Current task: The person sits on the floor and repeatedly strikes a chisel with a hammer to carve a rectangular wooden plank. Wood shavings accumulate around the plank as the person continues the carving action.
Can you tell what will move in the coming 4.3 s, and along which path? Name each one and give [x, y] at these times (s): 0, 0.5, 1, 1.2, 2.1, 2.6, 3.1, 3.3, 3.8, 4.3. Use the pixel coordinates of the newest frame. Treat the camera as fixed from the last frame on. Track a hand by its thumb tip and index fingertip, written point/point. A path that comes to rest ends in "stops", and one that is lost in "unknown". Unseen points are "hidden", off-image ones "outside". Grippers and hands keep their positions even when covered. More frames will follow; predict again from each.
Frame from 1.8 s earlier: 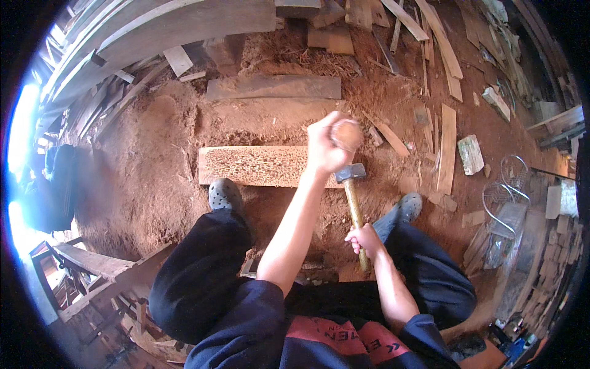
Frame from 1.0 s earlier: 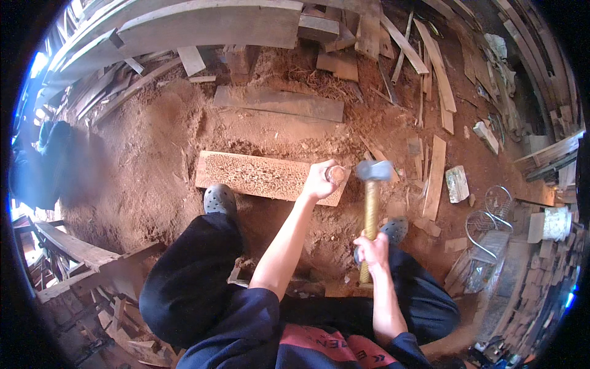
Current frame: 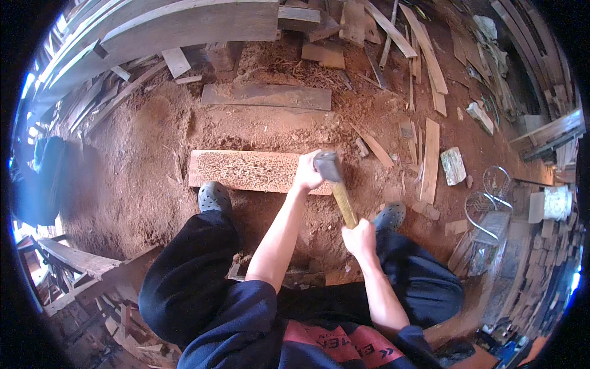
hammer with wooden handle: [338, 190] [342, 206] [336, 208] [335, 207] [355, 192] [319, 176] [322, 180] [345, 182] [330, 205] [327, 202]
chisel with wooden handle: [316, 162] [284, 147] [302, 145] [272, 136] [292, 151] [291, 151] [293, 154] [296, 154] [313, 170] [268, 143]
left hand: [329, 167]/[331, 159] [303, 158]/[296, 153] [325, 156]/[317, 150] [295, 142]/[285, 139] [305, 156]/[295, 151] [307, 151]/[304, 145] [305, 152]/[301, 149] [305, 160]/[300, 154] [315, 170]/[312, 164] [287, 149]/[279, 144]
right hand: [347, 224]/[354, 225] [340, 238]/[341, 241] [336, 240]/[337, 245] [334, 239]/[335, 244] [344, 236]/[349, 234] [337, 218]/[343, 217] [337, 217]/[342, 219] [339, 225]/[342, 227] [330, 238]/[331, 240] [325, 239]/[329, 241]

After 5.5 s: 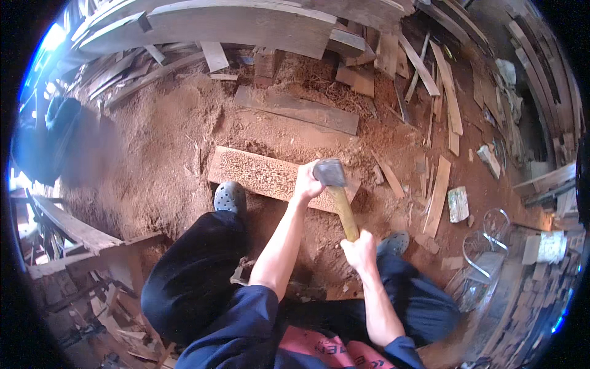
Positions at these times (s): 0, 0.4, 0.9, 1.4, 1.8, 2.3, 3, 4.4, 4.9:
hammer with wooden handle: [339, 198] [355, 200] [349, 220] [349, 220] [372, 206] [354, 207] [357, 197] [456, 220] [368, 204]
chisel with wooden handle: [316, 172] [322, 169] [271, 143] [336, 174] [331, 174] [329, 174] [328, 175] stops
left hand: [332, 171]/[329, 167] [329, 170]/[327, 165] [291, 151]/[284, 146] [340, 180]/[341, 172] [336, 182]/[333, 176] [339, 177]/[335, 172] [331, 180]/[331, 173] [331, 179]/[328, 175] [331, 177]/[330, 170]
right hand: [348, 234]/[353, 233] [350, 230]/[354, 233] [340, 251]/[342, 253] [334, 249]/[337, 252] [353, 244]/[358, 241] [357, 239]/[362, 236] [347, 235]/[350, 239] [394, 245]/[404, 245] [363, 244]/[366, 244]

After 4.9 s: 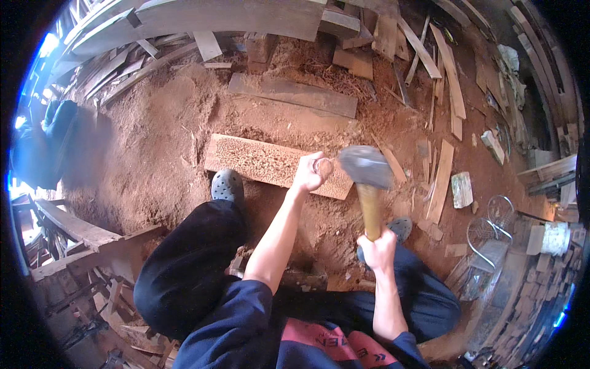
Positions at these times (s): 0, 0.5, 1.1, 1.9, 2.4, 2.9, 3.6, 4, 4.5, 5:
hammer with wooden handle: [369, 194] [345, 192] [347, 209] [348, 207] [479, 214] [400, 191] [362, 201] [349, 220] [359, 200] [345, 194]
chisel with wooden handle: [324, 167] [318, 168] [338, 178] [320, 157] [325, 155] [330, 160] [307, 148] [361, 186] [307, 159] [313, 160]
left hand: [330, 168]/[329, 160] [329, 168]/[328, 163] [331, 172]/[333, 169] [326, 161]/[324, 159] [329, 161]/[327, 157] [331, 163]/[328, 160] [316, 159]/[314, 155] [355, 190]/[357, 183] [312, 162]/[310, 160] [320, 165]/[316, 162]
right hand: [364, 235]/[368, 236] [351, 225]/[357, 224] [342, 241]/[343, 245] [339, 242]/[340, 243] [405, 229]/[417, 231] [369, 233]/[375, 234] [348, 238]/[353, 239] [340, 242]/[342, 244] [343, 237]/[347, 235] [350, 229]/[355, 229]

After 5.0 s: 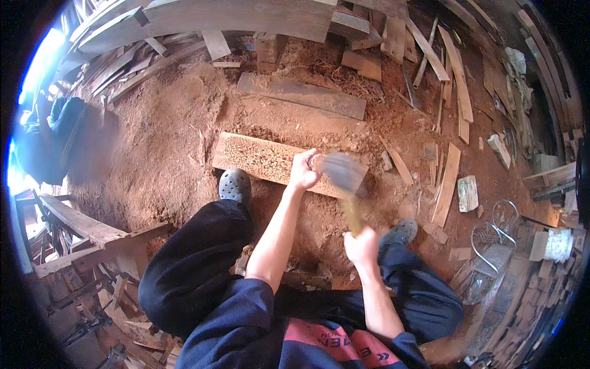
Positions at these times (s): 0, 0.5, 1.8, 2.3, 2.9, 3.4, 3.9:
hammer with wooden handle: [348, 196] [362, 201] [352, 211] [353, 213] [351, 212] [386, 202] [367, 193]
chisel with wooden handle: [316, 162] [314, 165] [306, 153] [339, 177] [346, 177] [342, 166] [339, 170]
left hand: [324, 167]/[320, 164] [322, 164]/[318, 164] [313, 161]/[314, 158] [341, 183]/[340, 178] [361, 186]/[351, 175] [354, 175]/[344, 171] [352, 175]/[347, 168]
right hand: [353, 231]/[358, 231] [348, 224]/[353, 224] [343, 242]/[342, 247] [340, 242]/[341, 246] [336, 241]/[340, 245] [361, 239]/[367, 237] [372, 231]/[378, 226]

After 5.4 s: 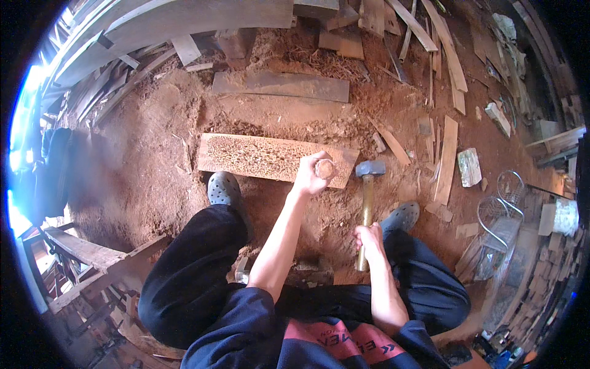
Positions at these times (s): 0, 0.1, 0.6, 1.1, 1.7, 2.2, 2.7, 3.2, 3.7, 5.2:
hammer with wooden handle: [369, 198] [368, 196] [347, 194] [348, 191] [484, 228] [430, 174] [361, 183] [352, 207] [349, 194] [508, 238]
chisel with wooden handle: [324, 169] [323, 157] [298, 152] [309, 165] [307, 164] [322, 166] [321, 167] [354, 186] [301, 155] [330, 168]
left hand: [339, 172]/[331, 165] [342, 165]/[331, 160] [322, 159]/[311, 157] [329, 175]/[320, 170] [325, 173]/[317, 166] [330, 175]/[325, 168] [331, 177]/[326, 168] [343, 188]/[345, 178] [322, 166]/[314, 161] [337, 177]/[334, 171]
right hand: [356, 231]/[359, 231] [356, 232]/[360, 230] [344, 226]/[345, 230] [336, 222]/[345, 228] [395, 242]/[411, 249] [386, 236]/[399, 236] [356, 226]/[361, 226] [344, 229]/[344, 233] [345, 229]/[345, 233] [415, 227]/[431, 233]

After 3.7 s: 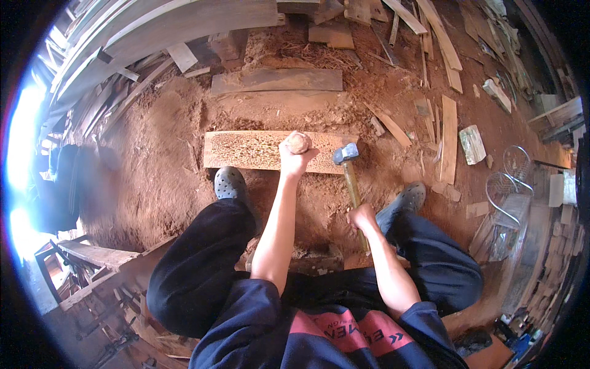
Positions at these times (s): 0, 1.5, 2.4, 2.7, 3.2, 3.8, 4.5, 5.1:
hammer with wooden handle: [350, 180] [509, 197] [353, 164] [350, 181] [349, 187] [348, 190] [358, 182] [360, 163]
chisel with wooden handle: [297, 143] [326, 153] [322, 150] [289, 137] [266, 122] [312, 133] [318, 130] [333, 135]
left hand: [319, 152]/[310, 148] [335, 162]/[331, 156] [332, 161]/[328, 152] [312, 150]/[306, 146] [297, 128]/[286, 121] [334, 138]/[324, 134] [337, 137]/[329, 132] [348, 138]/[346, 134]
right hand: [350, 215]/[351, 219] [412, 196]/[429, 200] [350, 211]/[356, 212] [352, 218]/[355, 219] [346, 222]/[348, 225] [345, 226]/[349, 229] [349, 214]/[358, 216] [377, 193]/[384, 191]

